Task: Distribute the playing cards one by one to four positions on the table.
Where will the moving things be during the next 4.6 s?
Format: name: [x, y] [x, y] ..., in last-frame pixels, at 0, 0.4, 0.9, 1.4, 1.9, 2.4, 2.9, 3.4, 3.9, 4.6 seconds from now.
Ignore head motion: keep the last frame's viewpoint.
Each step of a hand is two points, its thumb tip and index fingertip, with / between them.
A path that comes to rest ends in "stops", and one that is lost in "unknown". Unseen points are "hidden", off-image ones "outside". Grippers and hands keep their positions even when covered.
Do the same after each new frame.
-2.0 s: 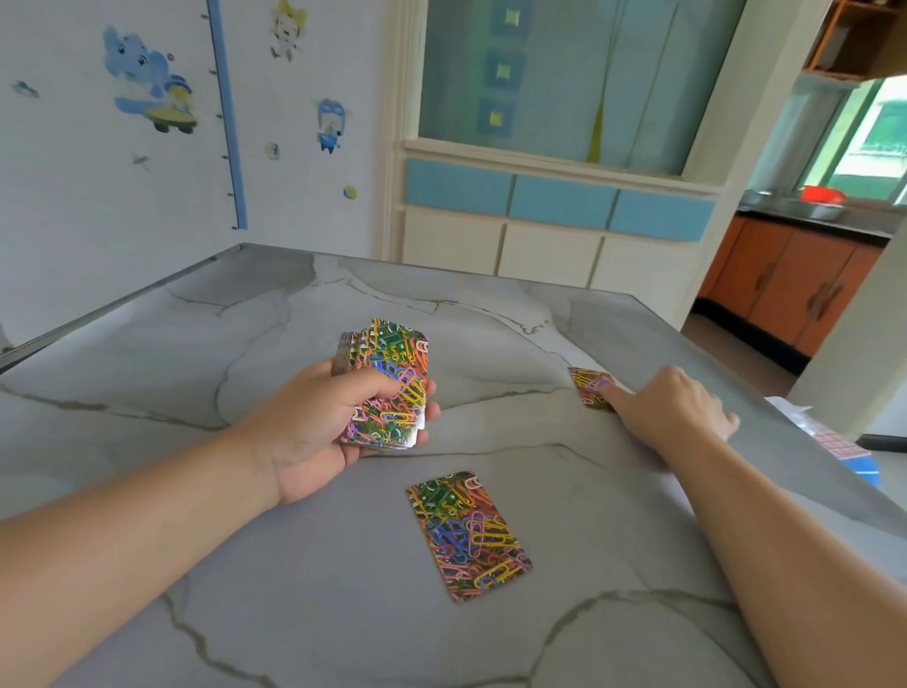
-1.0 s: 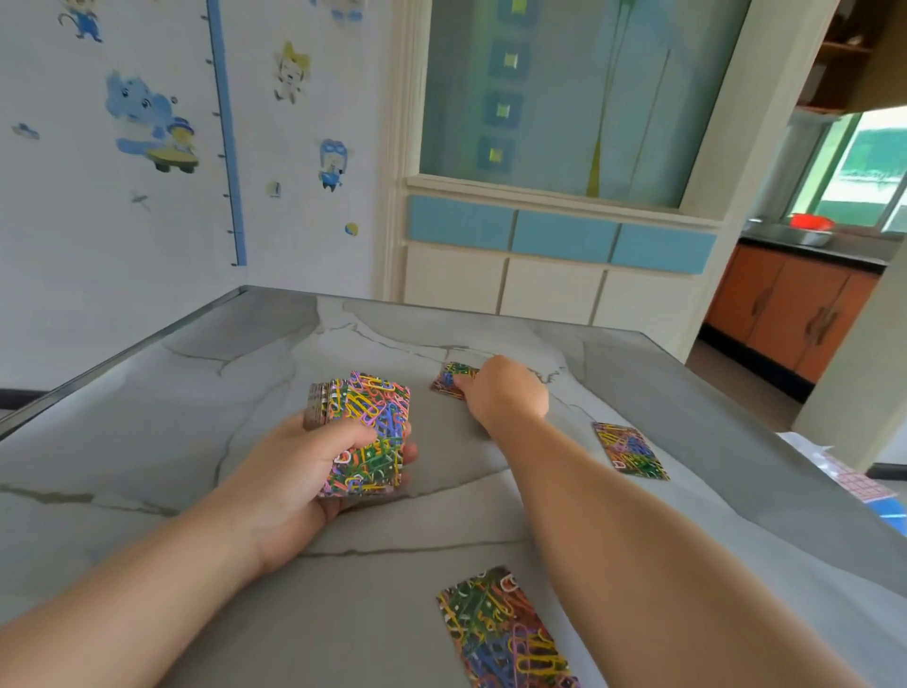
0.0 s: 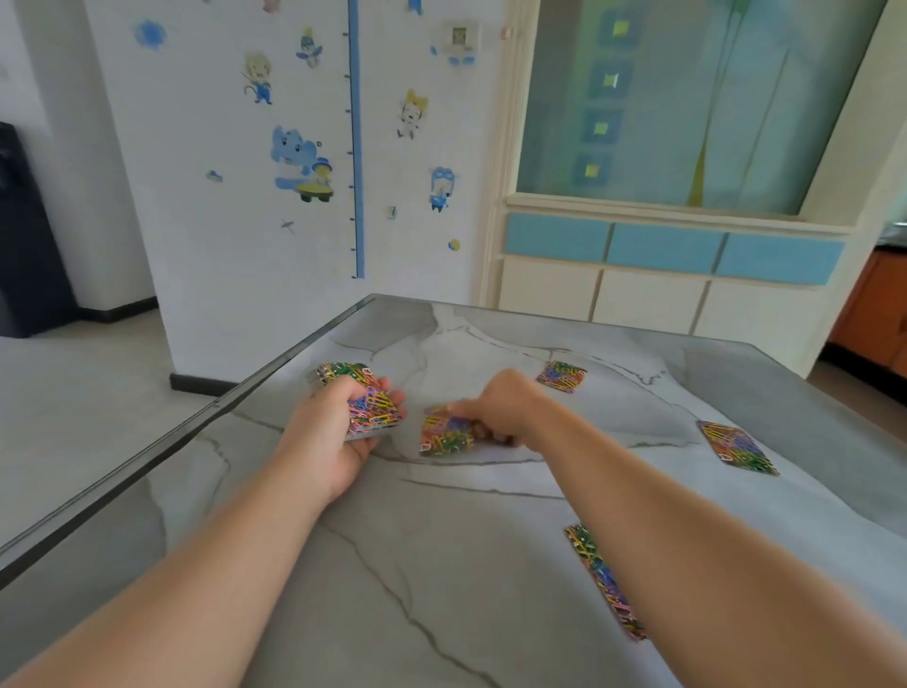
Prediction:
deck of paperclip-patterned cards: [363, 400] [409, 399] [507, 421] [568, 429] [553, 426] [555, 425] [505, 405] [505, 411] [365, 388] [500, 419]
paperclip-patterned playing card: hidden hidden [609, 445] [620, 566] stops
paperclip-patterned playing card: hidden hidden hidden hidden [717, 399] [739, 444] [739, 444] [739, 444] [739, 444] hidden
paperclip-patterned playing card: hidden hidden hidden hidden hidden hidden hidden [535, 404] [440, 431] [433, 428]
left hand: [365, 396]/[381, 379] [423, 399]/[438, 384] [531, 404]/[543, 404] [582, 436]/[601, 425] [564, 431]/[588, 418] [566, 434]/[572, 418] [514, 408]/[530, 388] [534, 413]/[540, 395] [370, 384]/[383, 370] [512, 415]/[528, 402]
right hand: [447, 405]/[482, 423] [495, 375]/[501, 415] [628, 411]/[642, 448] [636, 443]/[664, 488] [731, 375]/[742, 415] [608, 407]/[624, 443] [580, 359]/[592, 397] [530, 388]/[556, 415] [456, 406]/[510, 438] [634, 376]/[633, 413]

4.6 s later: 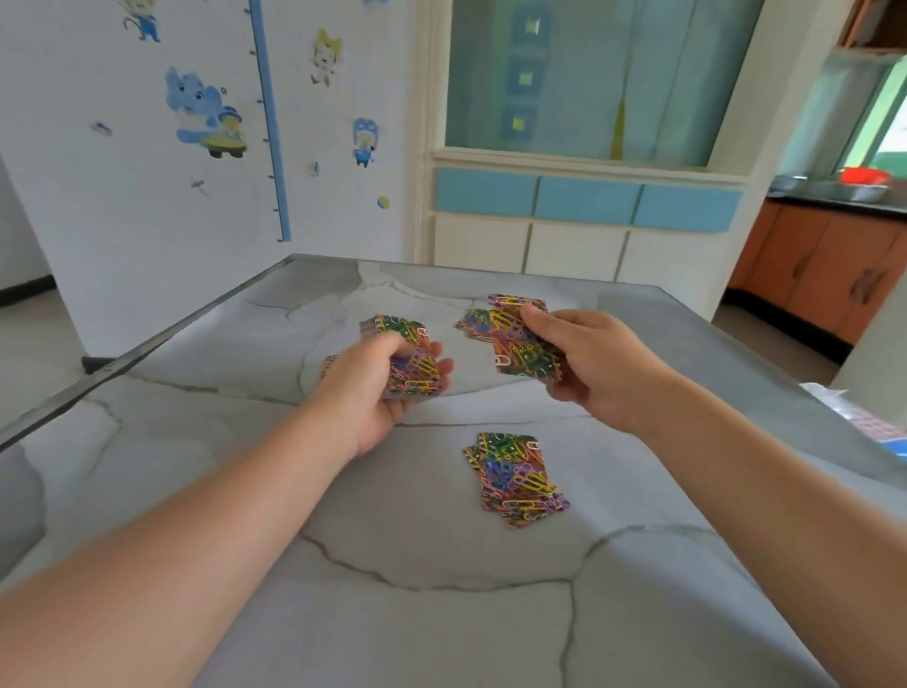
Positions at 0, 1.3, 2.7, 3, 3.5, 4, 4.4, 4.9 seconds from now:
deck of paperclip-patterned cards: [404, 357] [473, 381] [406, 356] [265, 343] [373, 339] [440, 373] [457, 370] [464, 383]
paperclip-patterned playing card: [524, 338] [532, 480] [532, 480] [532, 480] [532, 480] [532, 480] hidden hidden
paperclip-patterned playing card: hidden hidden [423, 335] [377, 299] [370, 332] [364, 363] stops
paperclip-patterned playing card: hidden hidden hidden hidden hidden [544, 385] [542, 511] [542, 511]
left hand: [414, 352]/[431, 340] [480, 382]/[506, 371] [427, 357]/[435, 337] [269, 323]/[285, 314] [388, 340]/[394, 322] [449, 371]/[471, 363] [469, 373]/[481, 364] [484, 367]/[500, 369]
right hand: [518, 303]/[519, 339] [652, 354]/[674, 389] [435, 308]/[452, 353] [391, 275]/[409, 318] [412, 305]/[431, 346] [553, 344]/[575, 394] [539, 402]/[578, 443] [582, 352]/[594, 392]

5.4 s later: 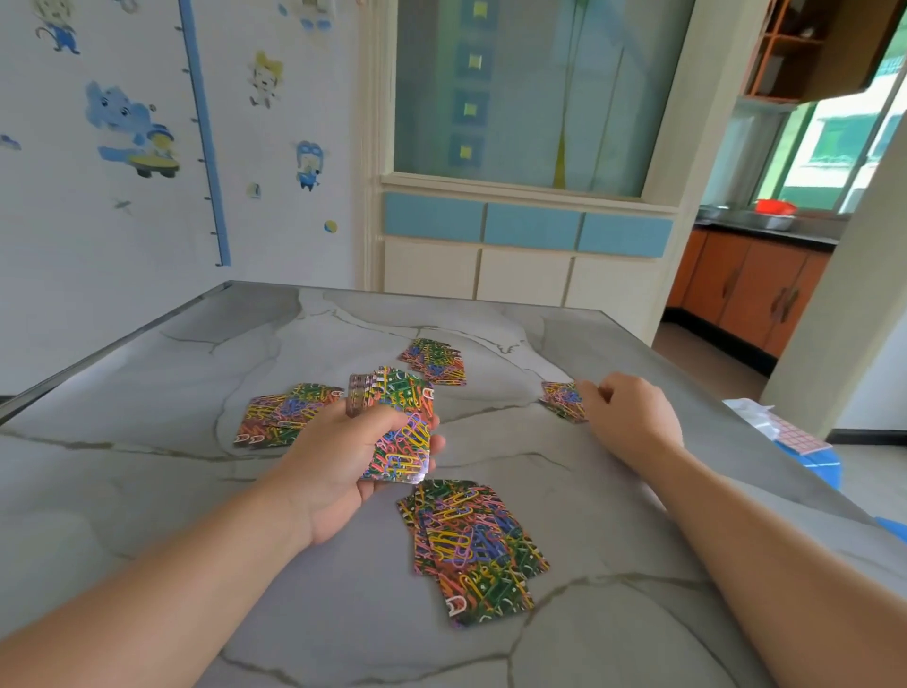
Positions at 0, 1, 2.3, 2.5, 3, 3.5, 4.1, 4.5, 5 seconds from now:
deck of paperclip-patterned cards: [394, 424] [345, 403] [266, 381] [281, 384] [284, 383] [345, 402] [361, 414] [394, 424] [389, 426]
loose pile of paperclip-patterned cards: [471, 549] [471, 549] [491, 534] [481, 532] [505, 513] [446, 521] [469, 537] stops
paperclip-patterned playing card: hidden hidden hidden hidden hidden hidden [497, 448] [481, 520] [481, 520]
paperclip-patterned playing card: hidden hidden hidden hidden hidden hidden hidden [452, 410] [574, 402]
left hand: [406, 422]/[428, 416] [353, 406]/[374, 394] [268, 364]/[287, 356] [283, 365]/[303, 359] [287, 365]/[307, 358] [345, 393]/[369, 377] [365, 398]/[386, 389] [430, 407]/[440, 406] [402, 421]/[417, 410]
right hand: [588, 383]/[603, 417] [454, 348]/[474, 382] [497, 537]/[500, 430] [485, 529]/[495, 419] [513, 440]/[508, 407] [408, 564]/[420, 463] [478, 399]/[499, 450] [441, 409]/[476, 444] [579, 377]/[601, 413]

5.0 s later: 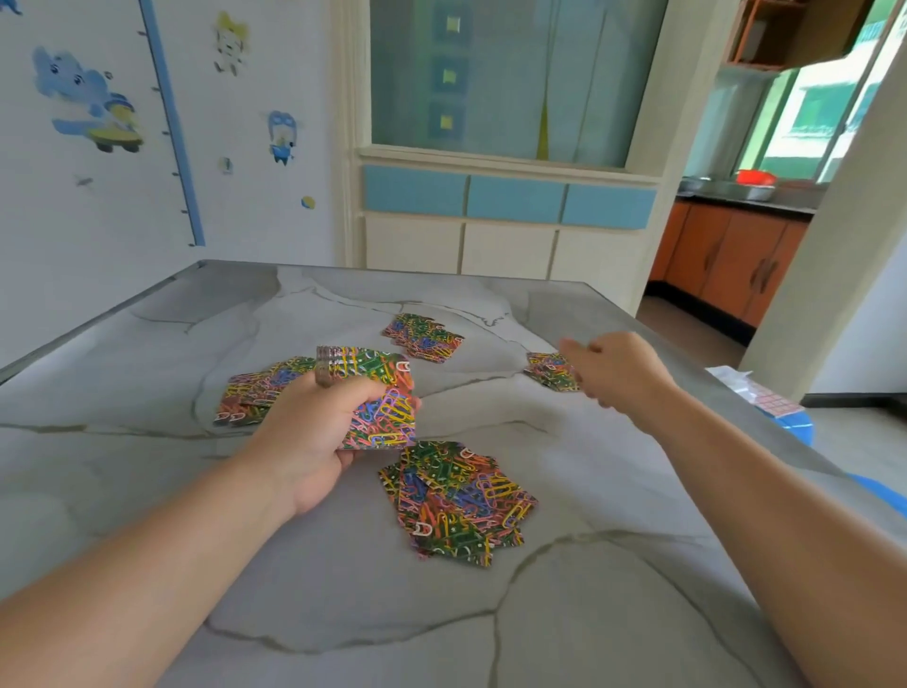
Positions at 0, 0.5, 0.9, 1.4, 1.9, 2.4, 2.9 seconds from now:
deck of paperclip-patterned cards: [371, 399] [292, 379] [311, 379] [307, 392] [277, 445] [339, 427] [432, 379]
paperclip-patterned playing card: hidden [393, 244] [423, 335] stops
paperclip-patterned playing card: hidden hidden hidden [341, 384] [280, 328] [271, 382] [271, 382]
left hand: [384, 393]/[400, 382] [298, 365]/[313, 351] [325, 374]/[342, 358] [334, 372]/[339, 372] [291, 424]/[317, 416] [345, 354]/[379, 386] [420, 313]/[468, 367]
right hand: [562, 346]/[584, 380] [404, 236]/[402, 270] [424, 333]/[451, 368] [342, 362]/[363, 387] [301, 301]/[314, 339] [307, 495]/[345, 416] [408, 431]/[449, 375]

